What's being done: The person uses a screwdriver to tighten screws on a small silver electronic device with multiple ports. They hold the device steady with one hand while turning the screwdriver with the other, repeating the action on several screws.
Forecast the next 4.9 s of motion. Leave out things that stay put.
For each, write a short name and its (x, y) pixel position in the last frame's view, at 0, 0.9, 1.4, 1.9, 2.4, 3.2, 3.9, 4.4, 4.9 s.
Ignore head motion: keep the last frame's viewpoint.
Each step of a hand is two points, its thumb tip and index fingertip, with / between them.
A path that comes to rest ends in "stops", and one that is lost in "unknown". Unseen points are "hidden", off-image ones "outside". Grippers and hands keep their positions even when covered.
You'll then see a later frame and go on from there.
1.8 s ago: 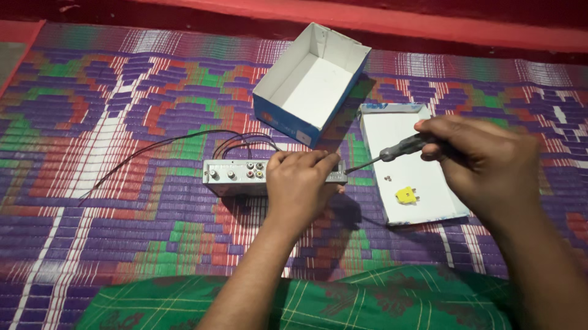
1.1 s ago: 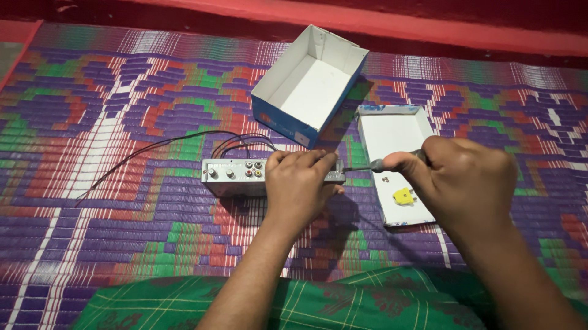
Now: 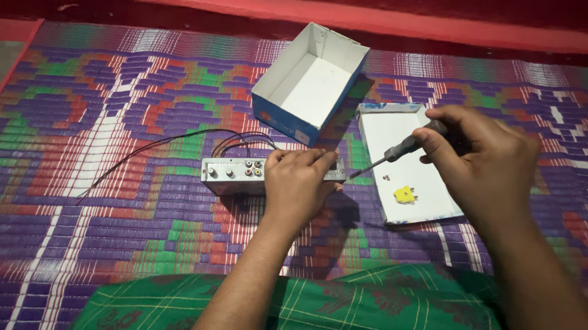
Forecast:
gray-handled screwdriver: (400, 150) (383, 145) (378, 147) (385, 152) (388, 150) (388, 155) (386, 151) (386, 153) (395, 150)
right hand: (422, 129)/(432, 114) (387, 127)/(396, 108) (383, 136)/(399, 115) (391, 131)/(423, 142) (392, 151)/(408, 129) (395, 131)/(417, 121) (398, 144)/(410, 127) (400, 131)/(420, 137) (412, 139)/(416, 121)

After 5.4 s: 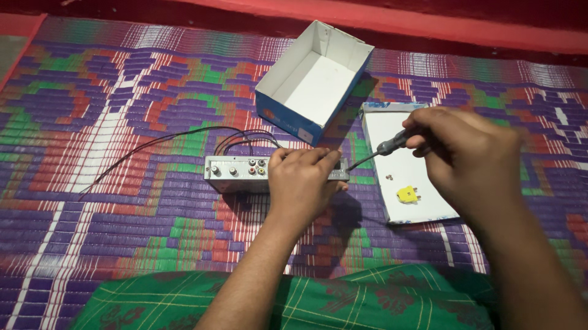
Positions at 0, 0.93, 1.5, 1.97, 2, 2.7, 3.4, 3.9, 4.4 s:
gray-handled screwdriver: (390, 146) (387, 146) (389, 146) (388, 146) (388, 146) (385, 150) (389, 152) (387, 159) (385, 163)
right hand: (420, 132)/(411, 119) (407, 134)/(404, 121) (408, 134)/(405, 122) (408, 134)/(404, 122) (408, 134)/(404, 122) (393, 147)/(394, 135) (390, 146)/(405, 133) (385, 141)/(406, 149) (375, 143)/(406, 158)

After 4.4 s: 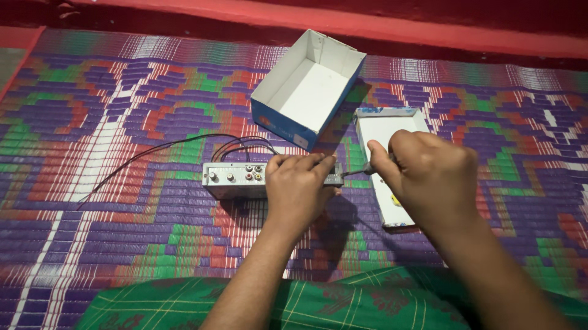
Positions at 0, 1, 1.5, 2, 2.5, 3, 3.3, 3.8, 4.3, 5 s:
gray-handled screwdriver: (378, 167) (394, 171) (397, 165) (392, 166) (390, 167) (391, 166) (391, 166) (390, 166) (383, 167) (377, 169)
right hand: (368, 147)/(398, 162) (389, 176)/(396, 162) (414, 174)/(396, 155) (410, 174)/(387, 159) (411, 176)/(386, 160) (413, 175)/(388, 161) (414, 175)/(388, 160) (408, 174)/(387, 162) (396, 194)/(372, 165) (390, 178)/(373, 171)

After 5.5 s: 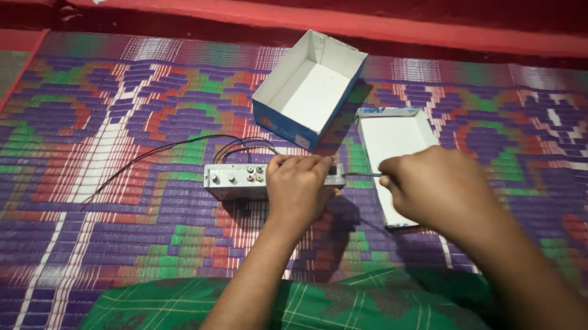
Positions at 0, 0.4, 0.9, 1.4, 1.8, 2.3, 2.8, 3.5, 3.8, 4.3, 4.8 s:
gray-handled screwdriver: (386, 175) (395, 165) (389, 173) (389, 176) (387, 175) (377, 178) (377, 192) (391, 174) (386, 176) (377, 173) (372, 175)
left hand: (335, 193)/(331, 159) (337, 193)/(331, 157) (337, 193)/(330, 156) (338, 194)/(330, 157) (337, 194)/(331, 158) (332, 190)/(333, 159) (334, 191)/(332, 161) (333, 190)/(331, 159) (333, 190)/(331, 159) (318, 182)/(331, 160) (325, 197)/(324, 165)
right hand: (386, 182)/(388, 179) (393, 173)/(406, 170) (394, 191)/(366, 163) (401, 193)/(377, 173) (406, 193)/(378, 174) (391, 190)/(383, 174) (390, 212)/(385, 193) (408, 197)/(377, 167) (407, 196)/(376, 173) (398, 179)/(375, 167) (391, 184)/(393, 181)

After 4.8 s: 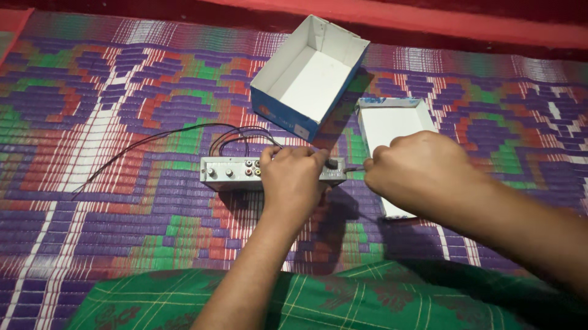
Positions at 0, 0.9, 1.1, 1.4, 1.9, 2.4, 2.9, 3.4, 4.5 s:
gray-handled screwdriver: (373, 167) (370, 168) (379, 178) (405, 174) (404, 155) (423, 146) (402, 146) (402, 146) (382, 150)
left hand: (325, 189)/(325, 156) (327, 186)/(326, 153) (328, 187)/(326, 156) (327, 185)/(326, 151) (327, 188)/(326, 153) (329, 188)/(327, 154) (329, 190)/(327, 154) (329, 191)/(327, 155) (349, 179)/(325, 142)
right hand: (393, 176)/(395, 173) (377, 175)/(379, 177) (365, 180)/(367, 176) (401, 191)/(395, 166) (408, 169)/(409, 144) (432, 130)/(456, 106) (417, 126)/(434, 120) (408, 131)/(434, 123) (370, 147)/(404, 132)

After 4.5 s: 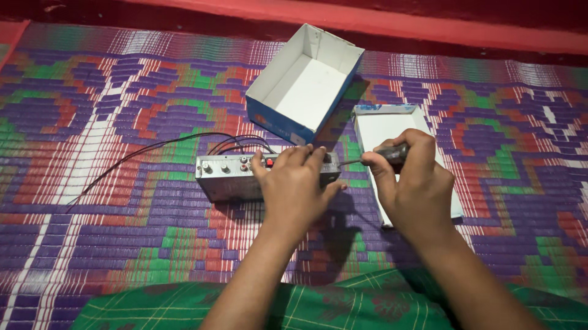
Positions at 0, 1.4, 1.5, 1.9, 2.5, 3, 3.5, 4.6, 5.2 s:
gray-handled screwdriver: (377, 158) (390, 155) (389, 155) (389, 156) (383, 159) (378, 165) (366, 171) (383, 161) (386, 171)
silver electronic device with ports and wires: (268, 174) (270, 181) (270, 181) (271, 181) (272, 181) (271, 182) (271, 186) stops
left hand: (345, 186)/(321, 149) (339, 189)/(329, 161) (340, 190)/(328, 162) (340, 190)/(328, 163) (337, 191)/(330, 161) (332, 190)/(331, 161) (329, 185)/(330, 163) (332, 189)/(331, 161) (330, 192)/(330, 163)
right hand: (365, 155)/(398, 140) (375, 159)/(415, 130) (372, 160)/(412, 131) (375, 158)/(412, 133) (367, 161)/(405, 143) (364, 163)/(400, 149) (356, 169)/(385, 158) (387, 152)/(411, 143) (408, 176)/(380, 161)

